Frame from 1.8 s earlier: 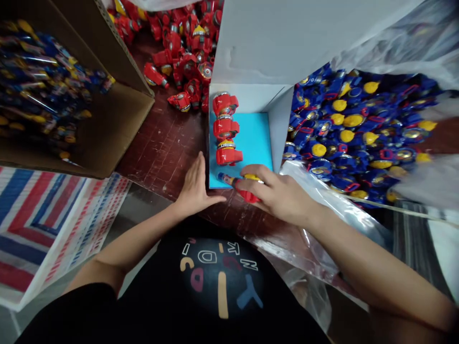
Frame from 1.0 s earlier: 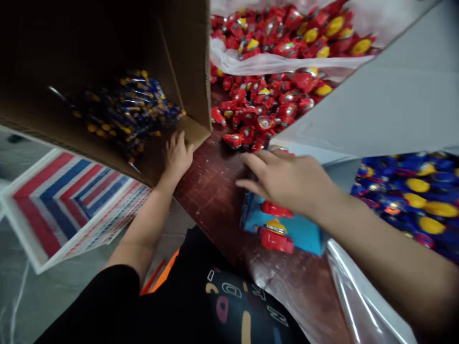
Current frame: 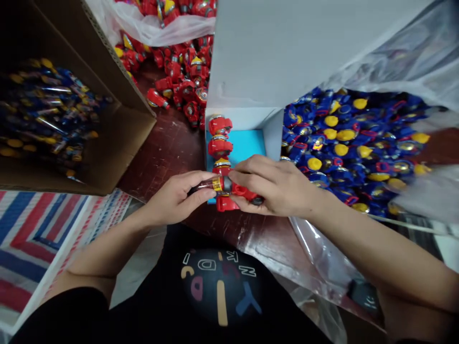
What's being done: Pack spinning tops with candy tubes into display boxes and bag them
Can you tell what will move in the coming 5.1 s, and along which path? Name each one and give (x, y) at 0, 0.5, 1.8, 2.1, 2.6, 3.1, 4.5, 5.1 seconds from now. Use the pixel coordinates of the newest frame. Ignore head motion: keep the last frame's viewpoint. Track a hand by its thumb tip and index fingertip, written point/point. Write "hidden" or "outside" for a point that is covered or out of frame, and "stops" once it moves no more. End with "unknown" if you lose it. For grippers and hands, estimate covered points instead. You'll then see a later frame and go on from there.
red spinning top: (244, 190) (284, 193) (272, 192) (276, 197) stops
red spinning top: hidden hidden hidden hidden hidden (183, 133) hidden (273, 169)
candy tube: (210, 184) (235, 184) (257, 194) (255, 197) (255, 197) (255, 197) hidden hidden
candy tube: hidden hidden hidden hidden hidden (177, 159) hidden (257, 178)
left hand: (215, 190)/(224, 181) (242, 195)/(253, 180) (242, 206)/(258, 200) (165, 158)/(158, 139) (94, 125)/(91, 124) (154, 160)/(167, 148) (240, 188)/(254, 166) (111, 151)/(97, 138)
right hand: (231, 193)/(227, 179) (301, 225)/(322, 164) (288, 204)/(273, 190) (230, 169)/(216, 140) (182, 127)/(182, 117) (176, 157)/(168, 118) (259, 163)/(256, 161) unknown

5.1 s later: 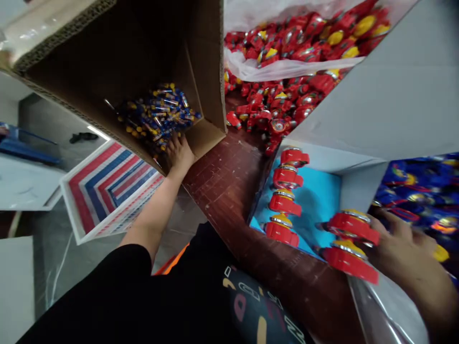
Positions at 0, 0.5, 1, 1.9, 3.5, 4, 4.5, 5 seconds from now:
blue spinning top: hidden outside outside outside (326, 175) (337, 167) stops
candy tube: hidden (206, 136) (334, 207) (319, 226) hidden hidden hidden hidden
left hand: (188, 147)/(183, 135) (224, 140)/(215, 135) (328, 206)/(341, 200) (345, 244)/(312, 245) (294, 158)/(305, 150) unknown

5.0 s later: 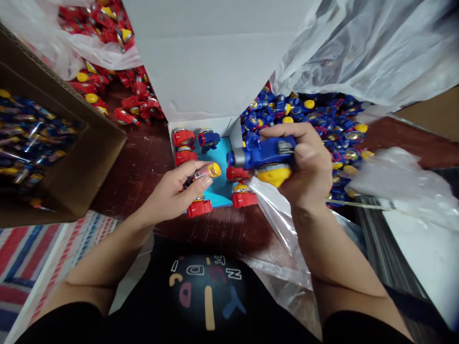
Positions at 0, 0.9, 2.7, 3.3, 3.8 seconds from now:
blue spinning top: (267, 159) (241, 155) (210, 156) stops
blue spinning top: hidden hidden (287, 135) (240, 181) (237, 163)
candy tube: hidden hidden hidden (217, 181) (193, 168)
left hand: (214, 180)/(218, 167) (204, 172)/(210, 155) unknown
right hand: (280, 148)/(253, 142) (241, 167)/(243, 124) (275, 139)/(278, 130) (221, 204)/(235, 177) unknown

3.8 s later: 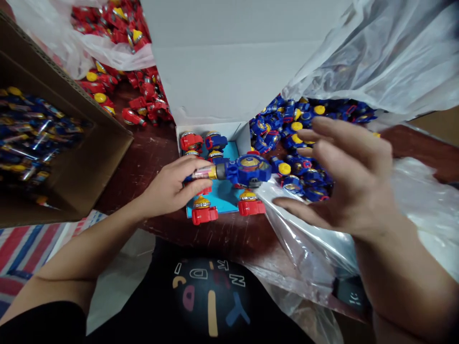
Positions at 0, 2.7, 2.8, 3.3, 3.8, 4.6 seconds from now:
blue spinning top: (247, 170) (222, 180) stops
blue spinning top: hidden (288, 181) (257, 201) (247, 211) (243, 199) (253, 211)
candy tube: hidden (187, 170) (211, 195) (213, 213) (191, 196) (204, 206)
left hand: (213, 182)/(217, 172) (204, 181)/(213, 166) (215, 207)/(222, 196) (209, 225)/(214, 205) (125, 181)/(126, 188) (219, 222)/(214, 201)

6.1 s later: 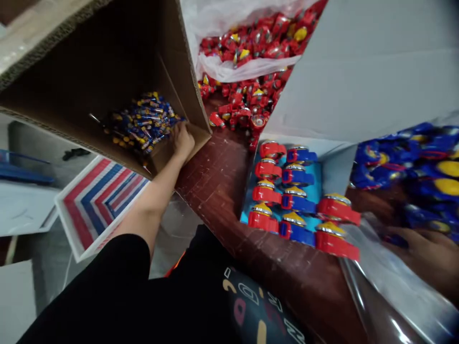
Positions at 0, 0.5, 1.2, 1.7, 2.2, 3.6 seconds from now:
blue spinning top: hidden hidden (394, 209) (396, 163) (344, 147) (347, 155)
candy tube: hidden (214, 126) (340, 194) hidden hidden hidden
left hand: (192, 126)/(191, 122) (220, 135)/(217, 126) (322, 200)/(359, 184) (328, 160)/(335, 145) (313, 155)/(315, 156) (233, 151)/(217, 138)

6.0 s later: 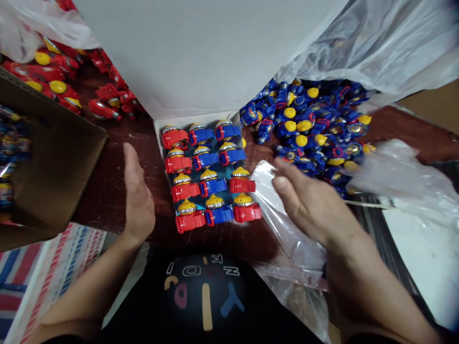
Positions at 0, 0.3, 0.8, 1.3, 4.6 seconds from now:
cardboard display box: (206, 161) (206, 160) (209, 168) (211, 174) (217, 240)
clear plastic bag: (290, 220) (290, 220) (290, 220) (290, 220) outside
left hand: (135, 187)/(142, 148) (161, 192)/(166, 160) (28, 125)/(149, 136) (177, 202)/(155, 201) (159, 259)/(137, 249)
right hand: (263, 178)/(261, 159) (249, 185)/(245, 171) (273, 241)/(294, 170) (256, 185)/(261, 183) (381, 251)/(345, 235)

